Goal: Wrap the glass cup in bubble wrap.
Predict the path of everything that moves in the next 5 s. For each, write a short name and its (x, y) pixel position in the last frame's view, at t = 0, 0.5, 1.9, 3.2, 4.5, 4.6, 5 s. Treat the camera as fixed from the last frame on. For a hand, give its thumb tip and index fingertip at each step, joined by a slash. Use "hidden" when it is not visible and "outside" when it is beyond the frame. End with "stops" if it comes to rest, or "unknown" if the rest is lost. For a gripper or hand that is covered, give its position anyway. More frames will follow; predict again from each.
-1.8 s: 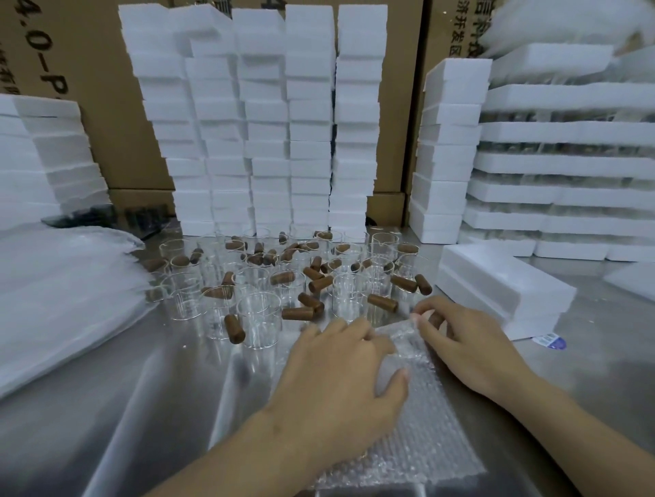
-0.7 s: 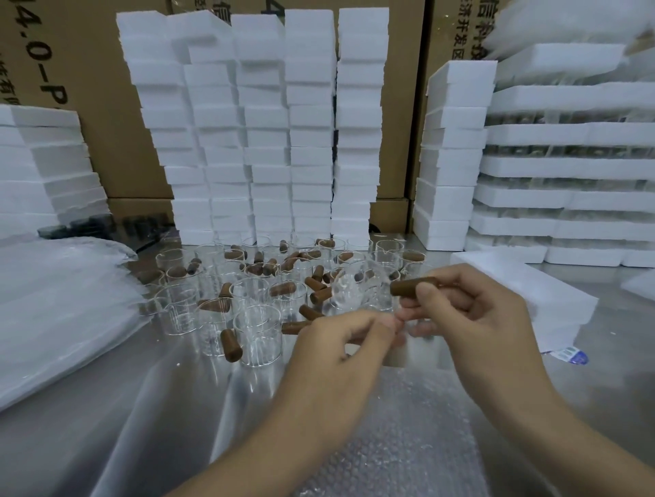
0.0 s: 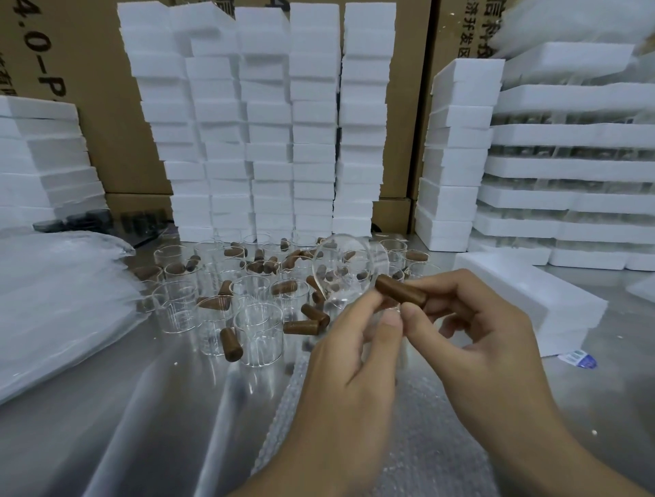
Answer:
glass cup with wooden handle: (346, 268) (375, 229) (376, 246) (392, 243) (412, 292) (411, 296) (390, 265)
left hand: (397, 309)/(424, 282) (383, 290)/(421, 279) (396, 294)/(416, 292) (396, 289)/(335, 208) (411, 326)/(354, 214) (405, 330)/(386, 238) (399, 313)/(371, 257)
right hand: (396, 311)/(404, 297) (388, 316)/(389, 300) (386, 321)/(358, 329) (455, 262)/(429, 289) (399, 325)/(416, 256) (397, 331)/(410, 260) (412, 313)/(413, 246)

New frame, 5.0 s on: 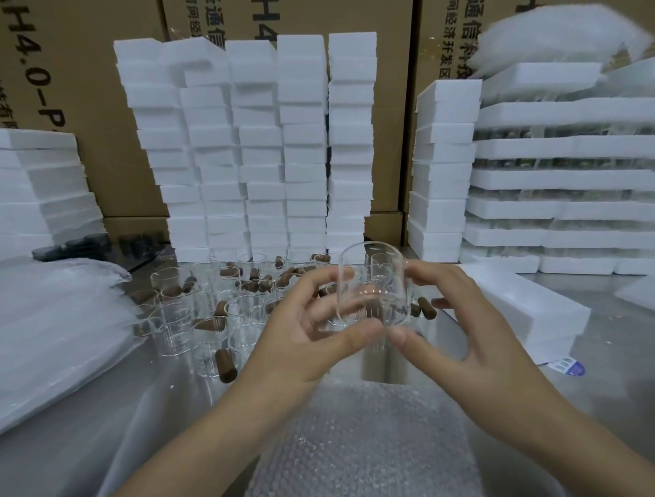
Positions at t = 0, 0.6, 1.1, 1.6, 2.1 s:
glass cup with wooden handle: (372, 284) (394, 273) (431, 263) (406, 303) (420, 306)
bubble wrap bag: (368, 441) (368, 441) (399, 440) (358, 382) (361, 379)
left hand: (383, 330)/(356, 276) (425, 408)/(406, 327) (391, 371)/(391, 369) (324, 302)/(350, 306) (318, 301)/(321, 330)
right hand: (393, 330)/(394, 265) (416, 299)/(419, 271) (444, 285)/(453, 272) (434, 289)/(443, 269) (459, 296)/(451, 281)

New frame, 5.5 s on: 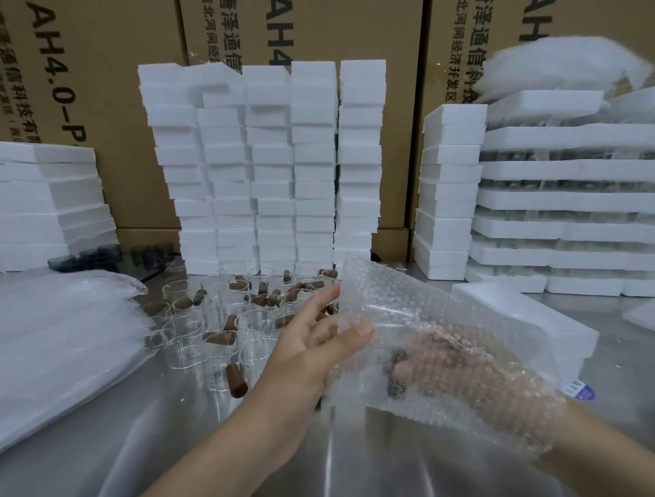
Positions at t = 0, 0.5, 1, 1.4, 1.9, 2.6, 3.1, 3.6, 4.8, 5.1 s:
glass cup with wooden handle: hidden (384, 344) (349, 324) (358, 332) (378, 349) (375, 348) (390, 359) (350, 303) (372, 363) (373, 369)
bubble wrap bag: (440, 354) (450, 374) (395, 331) (389, 342) (396, 355) (377, 368) (400, 387) (364, 303) (383, 360) (383, 367)
white foam box base: (532, 318) (532, 318) (532, 318) (532, 318) (532, 318) (532, 318) (532, 318) (503, 313) (392, 427) (398, 426)
left hand: (375, 332)/(343, 274) (387, 351)/(357, 309) (341, 298)/(342, 298) (357, 315)/(336, 292) (380, 332)/(371, 325) (370, 317)/(388, 332) (402, 361)/(395, 341) (340, 301)/(352, 299) (399, 396)/(367, 326) (392, 386)/(368, 319)

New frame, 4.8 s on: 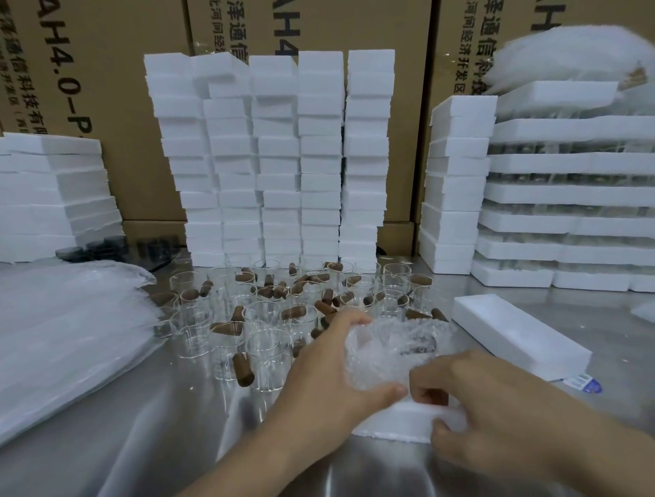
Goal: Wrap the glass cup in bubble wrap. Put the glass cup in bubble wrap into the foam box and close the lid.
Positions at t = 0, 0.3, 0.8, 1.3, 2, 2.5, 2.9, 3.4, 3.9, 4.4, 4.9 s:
glass cup with wooden handle: (381, 354) (381, 359) (388, 362) (386, 366) (384, 371) (383, 368) (390, 367) (394, 368) stops
bubble wrap bag: (392, 350) (392, 358) (395, 363) (392, 366) (388, 371) (383, 364) (392, 367) (402, 368) stops
white foam box base: (404, 415) (411, 414) (417, 418) stops
white foam box lid: (520, 334) (520, 334) (520, 334) (520, 334) (520, 334) (520, 334) (520, 334) (499, 327) (489, 263) (419, 292) (433, 320)
left hand: (408, 387)/(376, 317) (401, 377)/(377, 310) (379, 388)/(392, 318) (352, 367)/(359, 339) (377, 349)/(374, 321) (387, 359)/(380, 331) (373, 348)/(378, 324) (402, 379)/(382, 320) (375, 333)/(361, 290) (346, 291)/(347, 299) (359, 334)/(353, 280)
right hand: (429, 424)/(436, 404) (425, 423)/(438, 402) (420, 356)/(410, 328) (424, 371)/(422, 359) (420, 363)/(424, 360) (391, 381)/(384, 378) (412, 365)/(401, 329) (491, 352)/(499, 332) (500, 295)/(491, 268) (453, 319)/(438, 312) (499, 268)/(459, 291)

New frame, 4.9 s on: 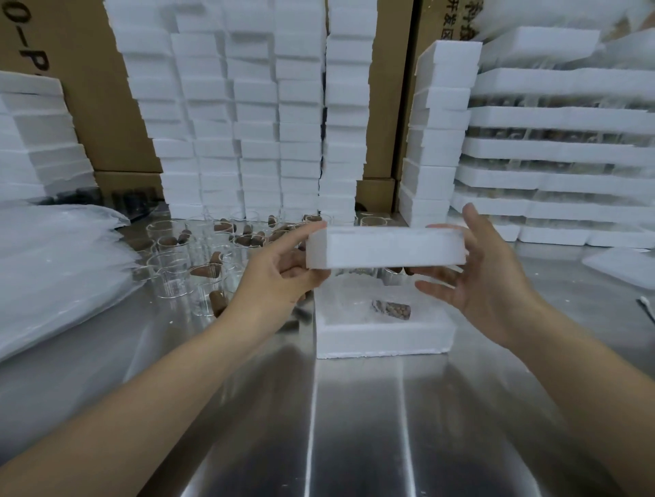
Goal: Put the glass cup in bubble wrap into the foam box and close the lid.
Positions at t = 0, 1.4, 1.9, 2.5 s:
white foam box lid: (386, 247) (385, 291) (389, 295) (389, 296)
left hand: (327, 271)/(323, 221) (332, 274)/(331, 272) stops
right hand: (457, 210)/(422, 233) (417, 261)/(411, 264) (420, 269)/(413, 275) (418, 266)/(399, 272)

